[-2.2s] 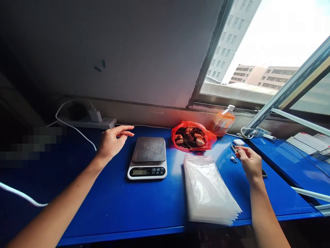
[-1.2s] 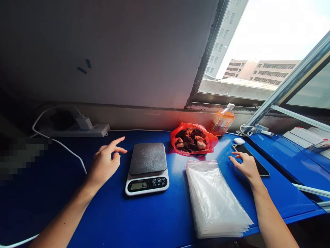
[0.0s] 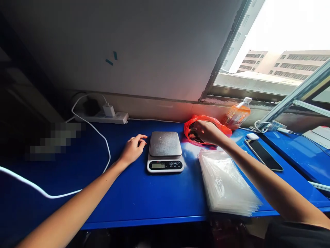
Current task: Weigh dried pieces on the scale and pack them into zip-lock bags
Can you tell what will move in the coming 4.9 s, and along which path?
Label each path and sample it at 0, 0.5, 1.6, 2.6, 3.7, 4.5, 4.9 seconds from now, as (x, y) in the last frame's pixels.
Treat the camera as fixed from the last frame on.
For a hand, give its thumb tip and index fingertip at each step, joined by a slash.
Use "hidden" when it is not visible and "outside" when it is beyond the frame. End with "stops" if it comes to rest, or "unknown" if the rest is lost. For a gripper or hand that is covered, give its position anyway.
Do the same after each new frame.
flat dark dried peel piece: (192, 133) (167, 143) stops
left hand: (144, 141)/(147, 138) (145, 141)/(148, 141) (144, 142)/(147, 142) (144, 143)/(148, 144) stops
right hand: (196, 131)/(194, 131) (196, 123)/(194, 122) (202, 132)/(203, 132) (174, 138)/(172, 137) (176, 137)/(172, 138) (175, 140)/(172, 140) (177, 137)/(173, 138)

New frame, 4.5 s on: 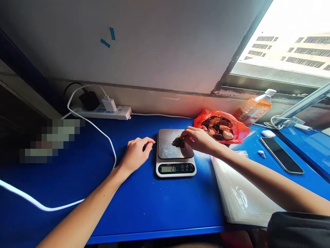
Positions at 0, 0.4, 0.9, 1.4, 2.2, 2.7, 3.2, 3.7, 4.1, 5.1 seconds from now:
pale cupped dried peel piece: hidden hidden hidden hidden hidden hidden (218, 122) (213, 137) (195, 137) (181, 151)
left hand: (152, 144)/(155, 144) (153, 144)/(157, 144) (153, 144)/(156, 144) (151, 142)/(154, 141) (141, 142)/(147, 135) (141, 141)/(150, 131) (138, 145)/(150, 133) (139, 148)/(151, 130) (143, 144)/(154, 134) (146, 150)/(152, 140)
right hand: (186, 139)/(182, 139) (189, 136)/(183, 137) (195, 132)/(191, 134) (226, 128)/(222, 129) (211, 129)/(210, 128) (219, 125)/(216, 120) (216, 127)/(215, 125) (221, 138)/(211, 131) (197, 140)/(194, 134) (180, 154)/(175, 152)

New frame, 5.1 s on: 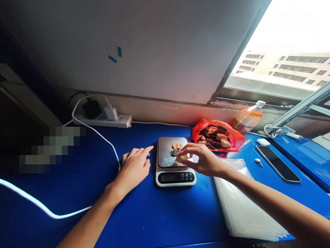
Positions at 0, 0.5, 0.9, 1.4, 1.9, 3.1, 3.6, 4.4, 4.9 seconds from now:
pale cupped dried peel piece: (181, 159) (173, 146) (176, 150) (164, 146) (167, 143) (170, 145) stops
curled brown and tan dried peel piece: hidden hidden hidden hidden hidden hidden hidden (195, 156) (178, 161)
right hand: (181, 162)/(176, 160) (174, 148)/(170, 142) (177, 153)/(174, 148) (165, 148)/(163, 142) (168, 144)/(164, 139) (237, 140)/(230, 137) (216, 146)/(215, 145) (200, 154)/(195, 153) (179, 162)/(175, 162)

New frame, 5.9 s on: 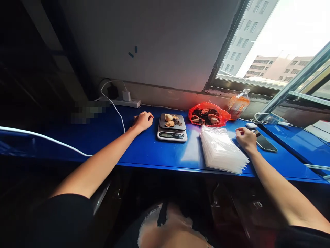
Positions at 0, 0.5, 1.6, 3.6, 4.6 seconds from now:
left hand: (151, 119)/(153, 119) (156, 116)/(158, 118) (205, 115)/(207, 115) (200, 121)/(199, 122) (187, 103)/(189, 105)
right hand: (237, 131)/(235, 131) (231, 134)/(231, 134) (235, 132)/(233, 130) (206, 112)/(204, 112) (228, 116)/(227, 118)

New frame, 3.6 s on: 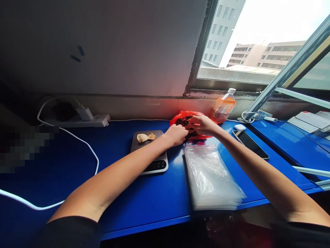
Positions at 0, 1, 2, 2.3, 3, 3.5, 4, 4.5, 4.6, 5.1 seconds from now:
dark rounded dried peel piece: hidden (162, 132) (144, 148) (144, 148) (144, 148) (144, 148) (144, 148) hidden hidden hidden
left hand: (185, 138)/(185, 138) (161, 130)/(165, 130) (116, 140)/(118, 139) (115, 143)/(116, 142) (125, 151)/(127, 149) (138, 149)/(131, 154) (139, 146)/(138, 152) (188, 121)/(185, 126) (182, 126)/(182, 126) (185, 131)/(185, 130)
right hand: (191, 127)/(189, 127) (216, 130)/(215, 130) (227, 139)/(226, 137) (223, 140)/(221, 139) (223, 141)/(219, 139) (223, 141)/(219, 139) (224, 139)/(222, 138) (223, 141)/(222, 140) (223, 142)/(221, 141) (221, 142)/(219, 141)

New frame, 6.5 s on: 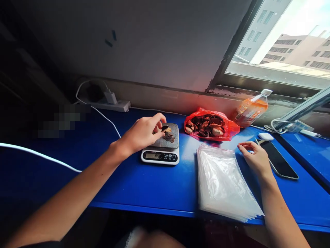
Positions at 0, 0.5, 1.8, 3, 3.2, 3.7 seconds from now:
dark curled dried peel piece: (164, 128) (157, 139) stops
clear zip-lock bag: (225, 180) (225, 180) (229, 181) (100, 186) (100, 182) (103, 191)
left hand: (164, 133)/(166, 125) (149, 142)/(151, 136) (139, 134)/(143, 135) (121, 173)/(128, 175) (121, 176)/(129, 177) (116, 167)/(125, 173)
right hand: (240, 147)/(239, 147) (236, 147)/(234, 145) (230, 152)/(229, 154) (117, 177)/(132, 177) (113, 180)/(136, 171) (134, 172)/(130, 169)

